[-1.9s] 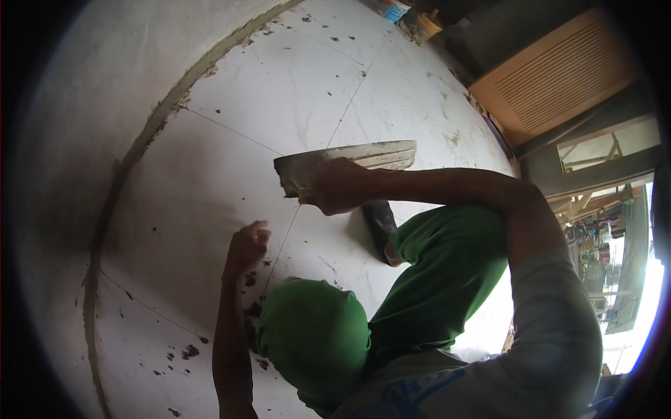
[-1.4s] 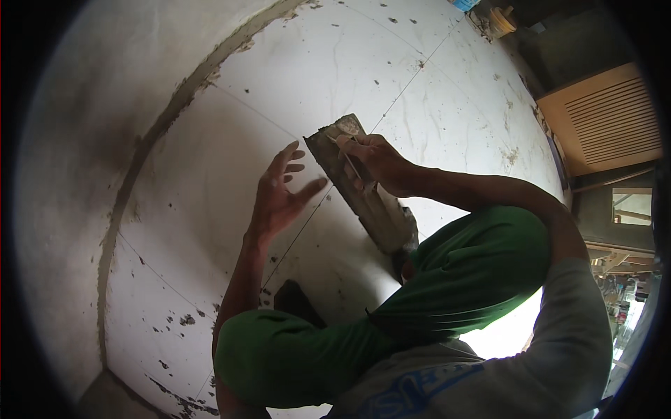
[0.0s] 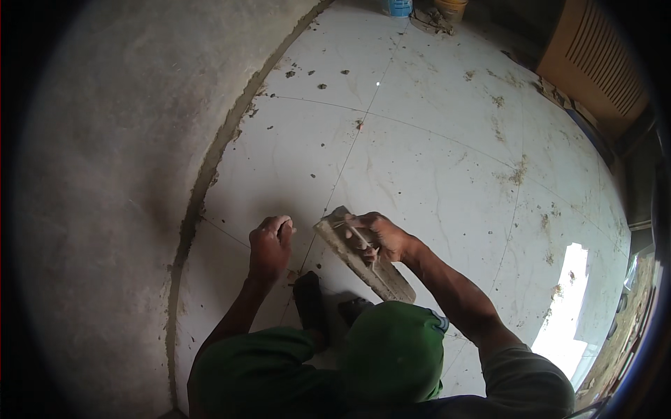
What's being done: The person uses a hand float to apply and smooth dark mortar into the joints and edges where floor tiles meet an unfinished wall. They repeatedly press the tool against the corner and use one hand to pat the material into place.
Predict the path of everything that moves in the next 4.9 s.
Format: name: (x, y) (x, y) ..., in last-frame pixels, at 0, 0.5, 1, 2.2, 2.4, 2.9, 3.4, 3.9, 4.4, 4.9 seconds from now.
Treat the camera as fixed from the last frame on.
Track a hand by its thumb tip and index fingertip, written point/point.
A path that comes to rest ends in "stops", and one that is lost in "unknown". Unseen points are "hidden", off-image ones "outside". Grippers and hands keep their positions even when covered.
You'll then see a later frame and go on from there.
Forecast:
mortar-stained rectangular hand float: (364, 257) (446, 257) (366, 143) (231, 170) (220, 171) (205, 238) (236, 171) (236, 173) (242, 197) (227, 207)
pile of dark mortar crumbs: (250, 373) (250, 373) (250, 373) (250, 373) (262, 368) (254, 382) (257, 393) (277, 397) (269, 405) (269, 401)
left hand: (288, 222)/(289, 221) (273, 283)/(271, 285) (238, 285)/(231, 280) (246, 381)/(236, 388) (252, 379)/(248, 386) (265, 304)/(246, 308) (250, 354)/(243, 362) (272, 396)/(267, 406) (289, 381)/(281, 392) (233, 306)/(220, 306)
right hand: (350, 217)/(351, 237) (465, 215)/(444, 227) (340, 135)/(355, 141) (227, 175)/(223, 173) (216, 176)/(209, 177) (203, 243)/(201, 239) (238, 174)/(238, 179) (238, 179)/(235, 179) (245, 199)/(240, 206) (233, 214)/(225, 215)

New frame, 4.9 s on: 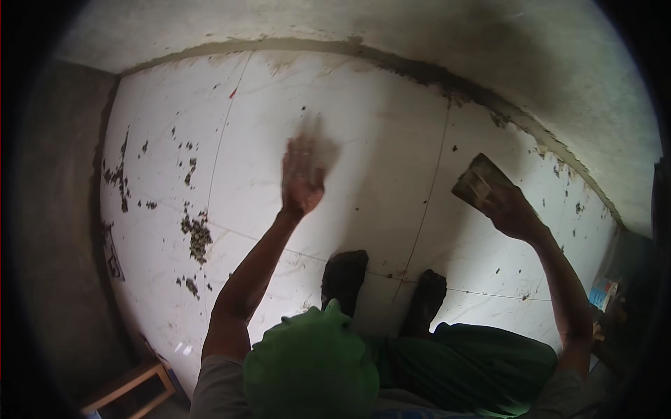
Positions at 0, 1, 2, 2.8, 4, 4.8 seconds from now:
mortar-stained rectangular hand float: (493, 193) (480, 68) (456, 49) (418, 53) (525, 93) (420, 54)
left hand: (324, 164)/(316, 139) (234, 140)/(215, 133) (235, 135)/(213, 131) (236, 135)/(214, 130) (236, 131)/(214, 127) (237, 129)/(215, 124)
right hand: (485, 204)/(480, 183) (446, 80)/(437, 67) (420, 68)/(410, 54) (386, 73)/(387, 66) (493, 107)/(488, 95) (386, 67)/(386, 59)

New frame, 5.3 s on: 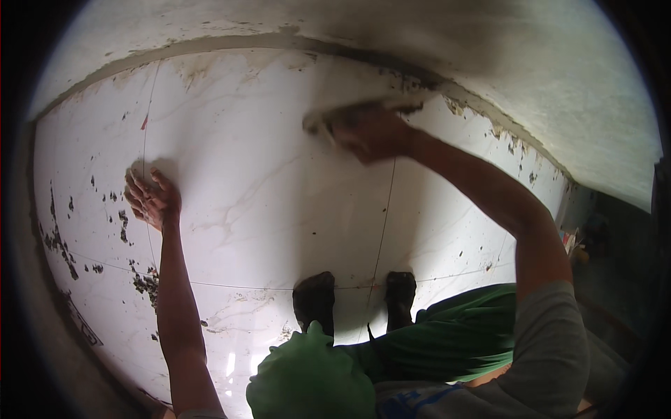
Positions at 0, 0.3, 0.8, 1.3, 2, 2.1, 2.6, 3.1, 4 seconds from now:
mortar-stained rectangular hand float: (362, 113) (399, 60) (454, 85) (343, 44) (496, 103) (506, 110) (474, 84) (480, 102) (460, 105)
left hand: (155, 169)/(130, 169) (156, 167)/(131, 165) (157, 167)/(133, 165) (154, 164)/(130, 163) (219, 190)/(192, 165) (228, 218)/(202, 192) (220, 262)/(198, 236) (204, 290)/(193, 280) (210, 277)/(200, 268)
right hand: (343, 141)/(337, 129) (351, 77)/(354, 67) (417, 95)/(411, 81) (293, 71)/(297, 57) (462, 99)/(465, 93) (469, 105)/(471, 97) (436, 86)/(433, 71) (447, 102)/(449, 94) (423, 121)/(425, 111)

